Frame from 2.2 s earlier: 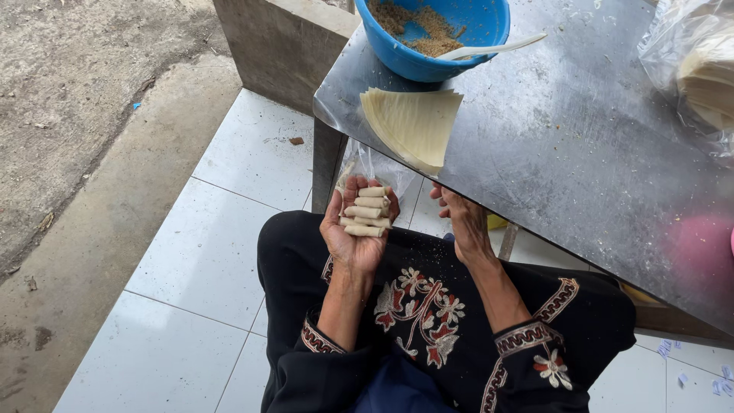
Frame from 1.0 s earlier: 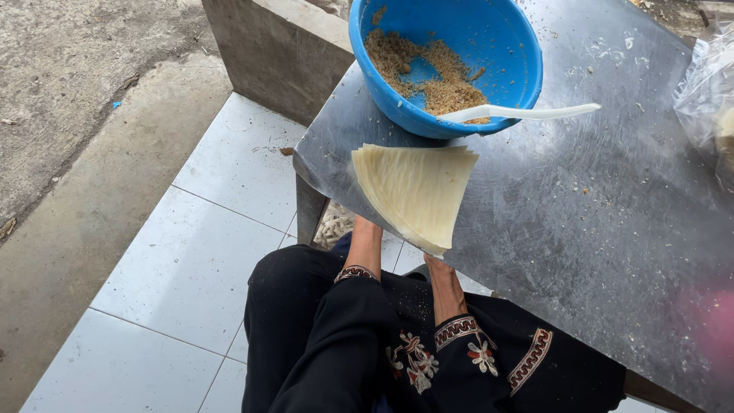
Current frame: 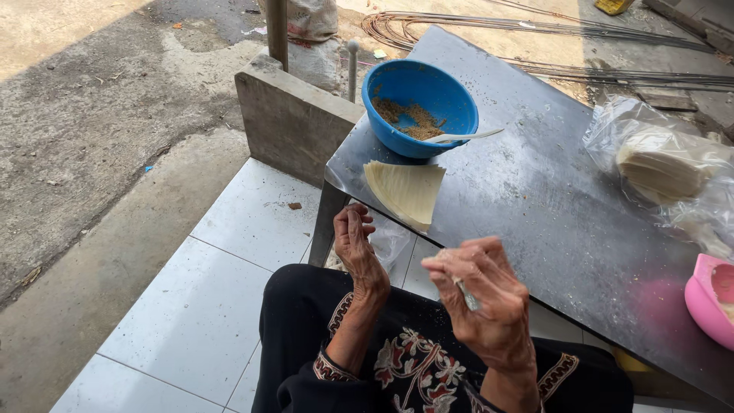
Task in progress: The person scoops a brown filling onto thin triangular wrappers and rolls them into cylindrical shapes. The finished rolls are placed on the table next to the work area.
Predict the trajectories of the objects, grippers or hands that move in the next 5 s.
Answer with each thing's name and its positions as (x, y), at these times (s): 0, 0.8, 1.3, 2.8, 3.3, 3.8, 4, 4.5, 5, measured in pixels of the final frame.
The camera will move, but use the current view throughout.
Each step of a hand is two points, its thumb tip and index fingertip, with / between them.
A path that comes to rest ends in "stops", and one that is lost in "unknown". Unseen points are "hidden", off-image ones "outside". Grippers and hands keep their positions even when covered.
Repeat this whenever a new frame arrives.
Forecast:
stack of triangular wrappers: (407, 189) (395, 184) (459, 211) hidden (469, 298) (509, 315) (534, 251) (545, 239) (531, 240)
left hand: (350, 214)/(363, 209) (370, 226)/(377, 224) (394, 258)/(420, 260) unknown
right hand: (429, 274)/(430, 262) (405, 221)/(408, 202) (471, 227)/(475, 210) (421, 264)/(417, 252) (499, 292)/(497, 287) (511, 330)/(511, 316) (564, 377)/(560, 360) (564, 267)/(575, 247) (558, 251)/(558, 236)

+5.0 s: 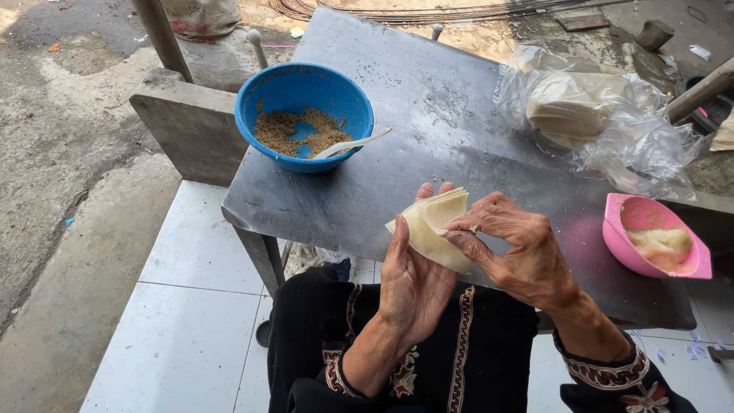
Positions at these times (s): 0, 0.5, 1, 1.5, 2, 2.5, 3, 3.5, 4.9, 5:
stack of triangular wrappers: (434, 227) (413, 232) (408, 233) (415, 273) (399, 278) (409, 284) (407, 286) (406, 303) (423, 316) (419, 316)
single thin triangular wrapper: (445, 213) (463, 77) (495, 87) (511, 127) (417, 113) (426, 116) (438, 121) stops
single thin triangular wrapper: hidden (445, 140) (437, 156) (445, 258) (416, 292) (424, 297) (423, 297) (423, 313) (447, 323) (449, 326)
left hand: (397, 216)/(431, 188) (372, 225)/(403, 192) (401, 236)/(399, 197) (417, 251)/(428, 235) (405, 269)/(423, 243) (423, 277)/(436, 251) (421, 283)/(434, 251) (424, 300)/(438, 267) (434, 308)/(444, 281) (432, 308)/(442, 282)
right hand: (451, 241)/(448, 225) (477, 58)/(481, 53) (523, 59)/(526, 56) (543, 95)/(538, 87) (426, 119)/(425, 116) (449, 142)/(446, 127) (448, 169)/(449, 151) (429, 333)/(434, 300) (447, 325)/(457, 307) (441, 337)/(452, 312)

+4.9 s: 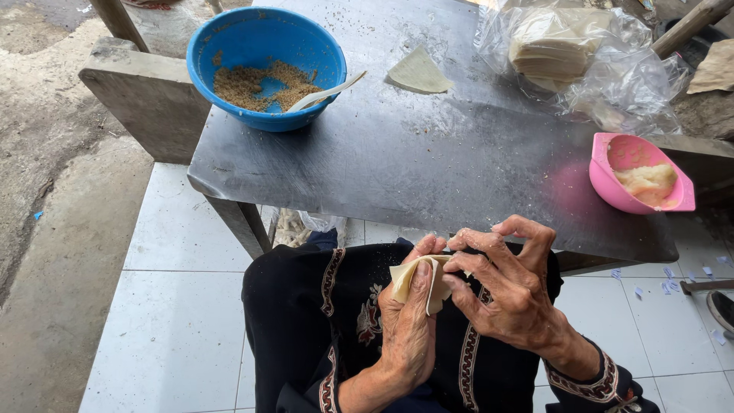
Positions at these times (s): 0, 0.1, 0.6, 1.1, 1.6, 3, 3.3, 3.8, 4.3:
stack of triangular wrappers: (413, 279) (409, 279) (376, 303) (380, 288) (390, 282) (398, 246) (396, 244) (392, 238) (396, 249)
single thin triangular wrapper: (438, 283) (440, 286) (430, 282) (421, 278) (414, 275) (414, 88) (410, 98) (423, 98) (429, 109)
left hand: (424, 269)/(433, 242) (422, 270)/(431, 244) (383, 293)/(390, 274) (393, 279)/(396, 269) (392, 262)/(404, 271) (388, 225)/(401, 234) (385, 225)/(399, 233) (381, 219)/(394, 222) (355, 223)/(409, 225)
right hand: (438, 285)/(447, 266) (433, 297)/(442, 271) (392, 313)/(396, 295) (404, 291)/(406, 281) (427, 290)/(433, 273) (432, 106)/(426, 97) (433, 114)/(421, 109) (429, 114)/(425, 85) (403, 280)/(403, 257)

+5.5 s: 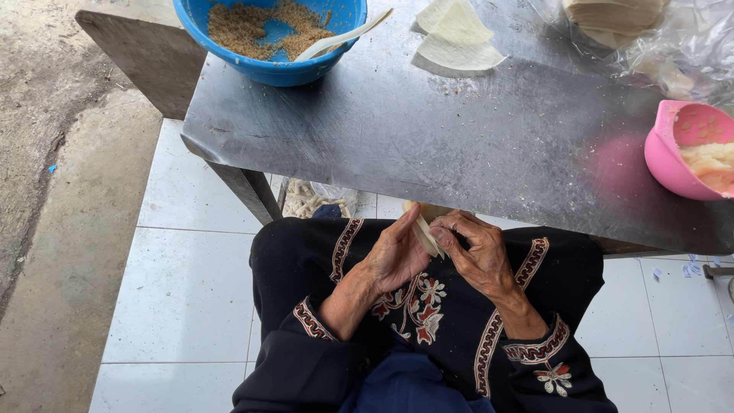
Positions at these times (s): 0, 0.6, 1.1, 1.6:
stack of triangular wrappers: (427, 224) (432, 220) (440, 215) (452, 221)
left hand: (411, 205)/(445, 211) (412, 205)/(453, 211) (425, 202)/(463, 213) (435, 197)/(464, 206)
right hand: (433, 235)/(433, 230) (432, 240)/(436, 230) (437, 235)/(445, 224) (460, 223)/(460, 217)

